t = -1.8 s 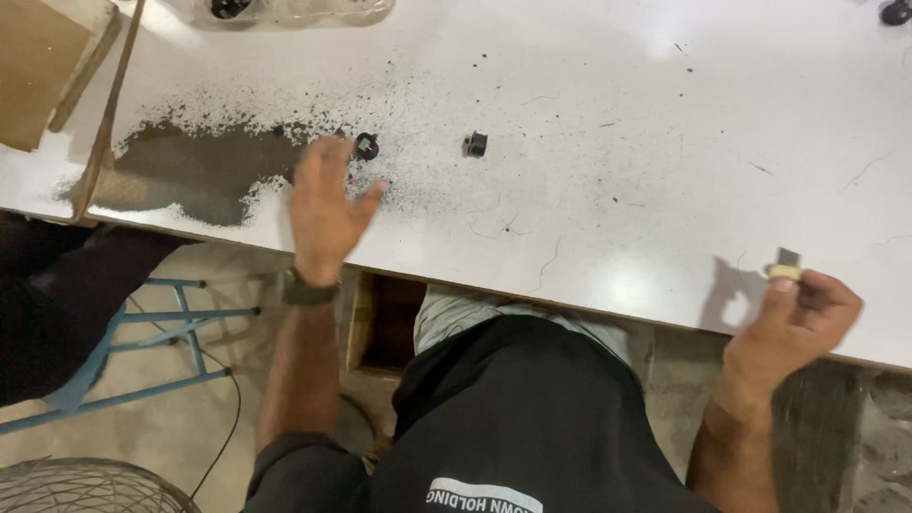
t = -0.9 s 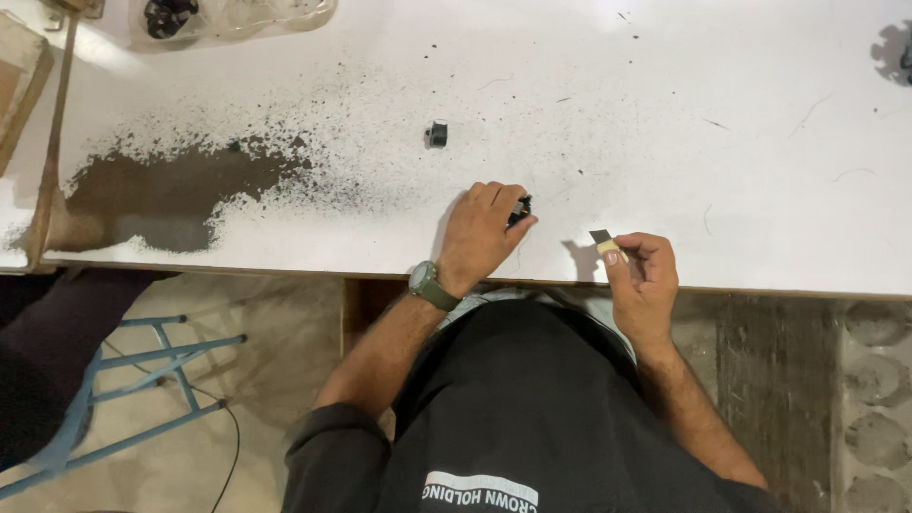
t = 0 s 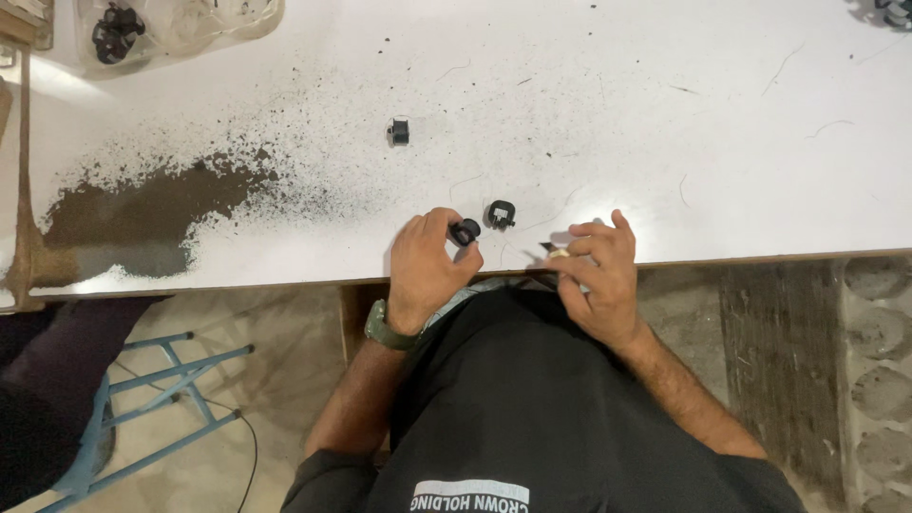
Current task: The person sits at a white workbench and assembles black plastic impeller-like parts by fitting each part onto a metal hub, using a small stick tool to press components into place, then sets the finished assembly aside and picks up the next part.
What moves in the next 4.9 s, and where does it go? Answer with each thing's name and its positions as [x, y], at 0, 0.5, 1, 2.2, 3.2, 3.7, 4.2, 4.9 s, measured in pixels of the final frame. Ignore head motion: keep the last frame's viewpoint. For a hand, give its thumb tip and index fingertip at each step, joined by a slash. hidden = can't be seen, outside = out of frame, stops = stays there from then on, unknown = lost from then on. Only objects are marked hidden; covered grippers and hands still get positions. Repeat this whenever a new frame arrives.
small blade tool with taped handle: [557, 252] [518, 238] [528, 234] [528, 280] [525, 280] [534, 231] [527, 236] [514, 243]
black plastic bobbin: [465, 231] [495, 255] [507, 250] [508, 249] [505, 249] [503, 247] [500, 253] [498, 263]
left hand: [470, 245]/[457, 224] [511, 271]/[491, 247] [489, 281]/[481, 271] [501, 267]/[498, 261] [495, 265]/[497, 262] [494, 265]/[481, 242] [483, 264]/[477, 252] [486, 270]/[485, 262]
right hand: [565, 270]/[548, 263] [504, 271]/[506, 242] [508, 270]/[521, 242] [517, 276]/[518, 267] [521, 275]/[517, 272] [515, 265]/[521, 238] [507, 268]/[516, 247] [505, 281]/[506, 254]

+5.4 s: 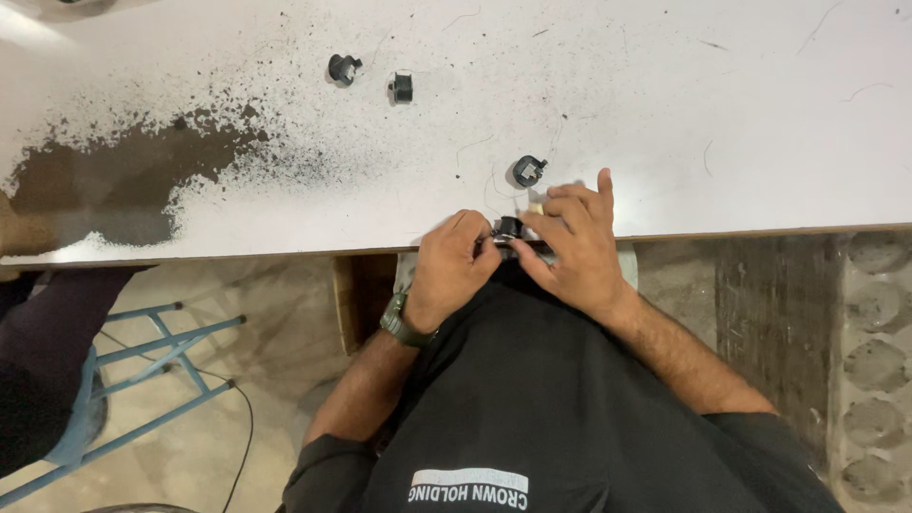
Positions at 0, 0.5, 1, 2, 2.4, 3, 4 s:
small blade tool with taped handle: [534, 209] [538, 259] [579, 239] [535, 208] [552, 217] [537, 249] [539, 253]
black plastic bobbin: [509, 228] [515, 228] [565, 207] [639, 156] stops
black plastic bobbin: [529, 170] [529, 170] [529, 170] [508, 218] [516, 216] stops
left hand: [489, 239]/[482, 238] [501, 240]/[494, 236] [525, 222]/[519, 200] [518, 228]/[506, 204] [501, 236]/[496, 229] stops
right hand: [522, 244]/[526, 225] [527, 255]/[526, 243] [572, 233]/[574, 221] [518, 240]/[526, 214] [534, 240]/[536, 218] [527, 244]/[527, 234] [529, 246]/[531, 240]

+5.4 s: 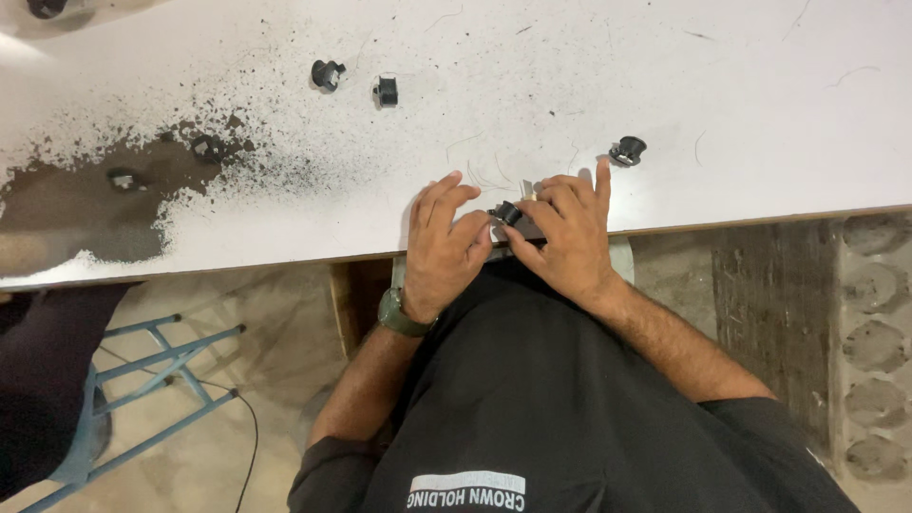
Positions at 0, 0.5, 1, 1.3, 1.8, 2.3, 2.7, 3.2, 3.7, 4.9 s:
small blade tool with taped handle: [530, 195] [532, 196] [542, 206] [540, 251] [541, 251] [549, 248] [666, 200] [595, 134] [499, 214] [560, 186]
black plastic bobbin: [507, 214] [509, 219] [510, 215] [514, 218] [515, 219] [524, 215] [610, 48] stops
black plastic bobbin: [326, 74] [326, 74] [326, 74] [326, 74] [326, 74] [326, 74] [326, 74] [333, 72] [183, 109] [496, 154]
black plastic bobbin: [125, 180] [125, 180] [125, 180] [125, 180] [125, 180] [125, 180] [125, 180] [125, 180] [184, 138] hidden
left hand: [483, 227]/[482, 219] [488, 220]/[489, 215] [498, 221]/[491, 224] [505, 222]/[496, 224] [504, 225]/[497, 226] [516, 225]/[511, 222] [368, 140]/[350, 119] [345, 81]/[329, 57] [202, 100]/[167, 90] [489, 177]/[489, 148]
right hand: [511, 233]/[521, 210] [515, 234]/[521, 209] [534, 232]/[528, 218] [527, 241]/[527, 232] [526, 240]/[530, 232] [538, 235]/[539, 228] [664, 206]/[680, 193] [600, 142]/[601, 128] [518, 234]/[500, 233] [568, 204]/[557, 197]

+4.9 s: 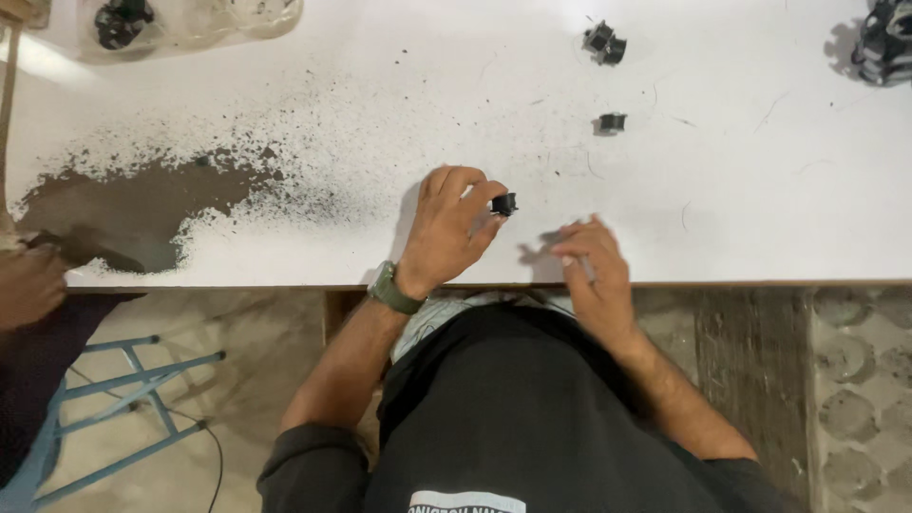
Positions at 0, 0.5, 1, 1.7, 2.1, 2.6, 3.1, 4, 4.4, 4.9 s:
small blade tool with taped handle: [559, 238] [536, 247] [548, 244] [535, 294] [533, 295] [533, 301] [529, 285] [535, 248] stops
black plastic bobbin: [503, 204] [520, 258] [517, 258] stops
left hand: [493, 224]/[495, 199] [494, 274]/[501, 238] [500, 275]/[499, 268] [501, 279]/[504, 269] [505, 275]/[503, 268] [502, 275]/[501, 272] [505, 276]/[497, 246] [486, 274]/[488, 266] [501, 268]/[502, 256] [489, 270]/[490, 262]
right hand: [565, 255]/[555, 248] [520, 275]/[533, 252] [524, 280]/[539, 254] [525, 289]/[528, 279] [524, 291]/[527, 281] [522, 293]/[527, 291] [534, 284]/[526, 278] [516, 281]/[528, 261] [512, 288]/[520, 262] [520, 282]/[527, 257]

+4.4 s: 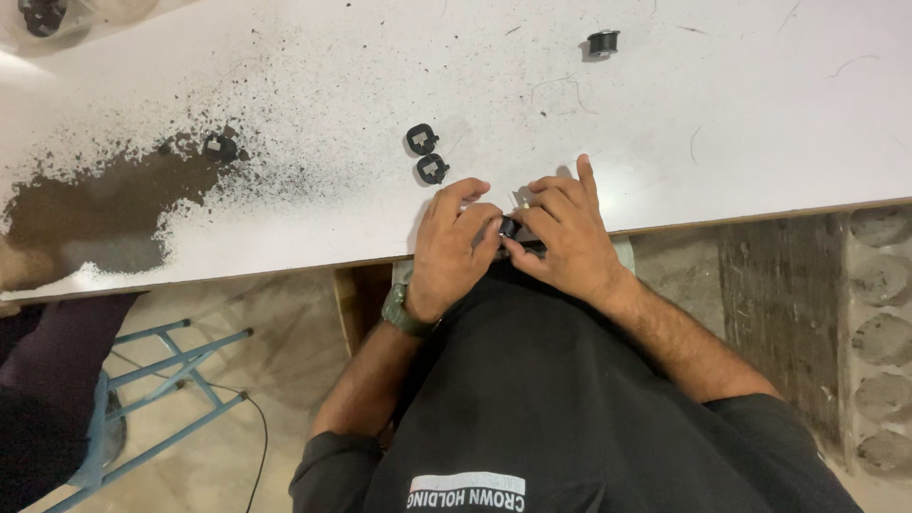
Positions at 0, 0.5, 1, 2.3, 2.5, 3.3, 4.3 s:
small blade tool with taped handle: [527, 200] [530, 194] [536, 256] [517, 193] [515, 189] [532, 244] [529, 252]
black plastic bobbin: [509, 227] [509, 221] [512, 224] [580, 89] stops
black plastic bobbin: [430, 168] [430, 168] [430, 168] [485, 212] [497, 214] [504, 221] [505, 222]
left hand: [496, 226]/[495, 214] [484, 229]/[483, 221] [495, 239]/[492, 235] [499, 223]/[486, 198] [500, 221]/[492, 199] [504, 252]/[496, 230] [498, 234]/[493, 225]
right hand: [511, 244]/[517, 216] [520, 237]/[524, 210] [525, 248]/[524, 239] [505, 247]/[509, 206] [502, 228]/[506, 197] [533, 250]/[538, 235] [519, 248]/[518, 237]

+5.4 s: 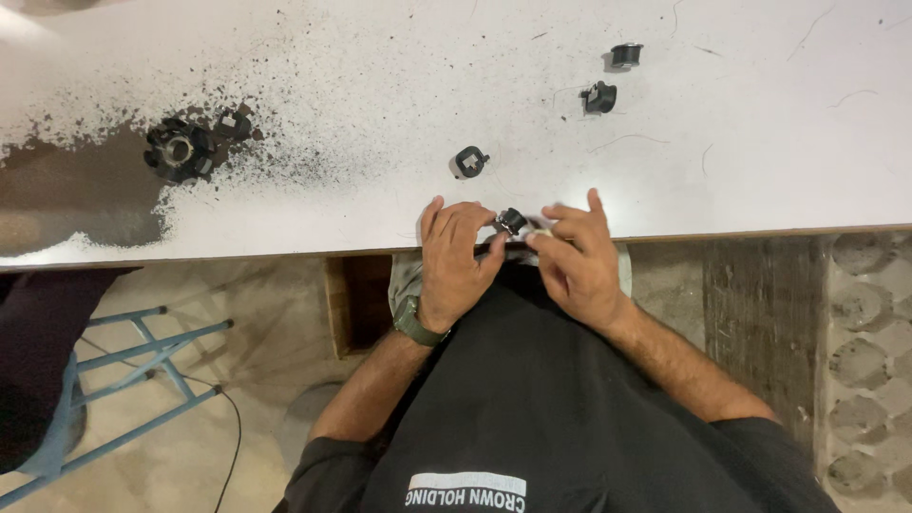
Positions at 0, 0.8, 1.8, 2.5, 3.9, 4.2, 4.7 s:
small blade tool with taped handle: [542, 234] [528, 207] [529, 204] [541, 263] [542, 199] [527, 197] [541, 202]
black plastic bobbin: [510, 221] [507, 228] [508, 229] [519, 230] [604, 143] stops
black plastic bobbin: [470, 161] [470, 161] [470, 161] [470, 161] [499, 205] [505, 217] [509, 217]
left hand: [501, 235]/[491, 213] [483, 239]/[481, 229] [486, 238]/[479, 235] [505, 240]/[497, 238] [511, 221]/[495, 194] [498, 234]/[491, 185] [488, 234]/[488, 224]
right hand: [542, 244]/[529, 237] [505, 244]/[517, 220] [512, 247]/[520, 220] [524, 255]/[529, 247] [521, 247]/[532, 210] [507, 236]/[518, 205] [520, 236]/[529, 212]

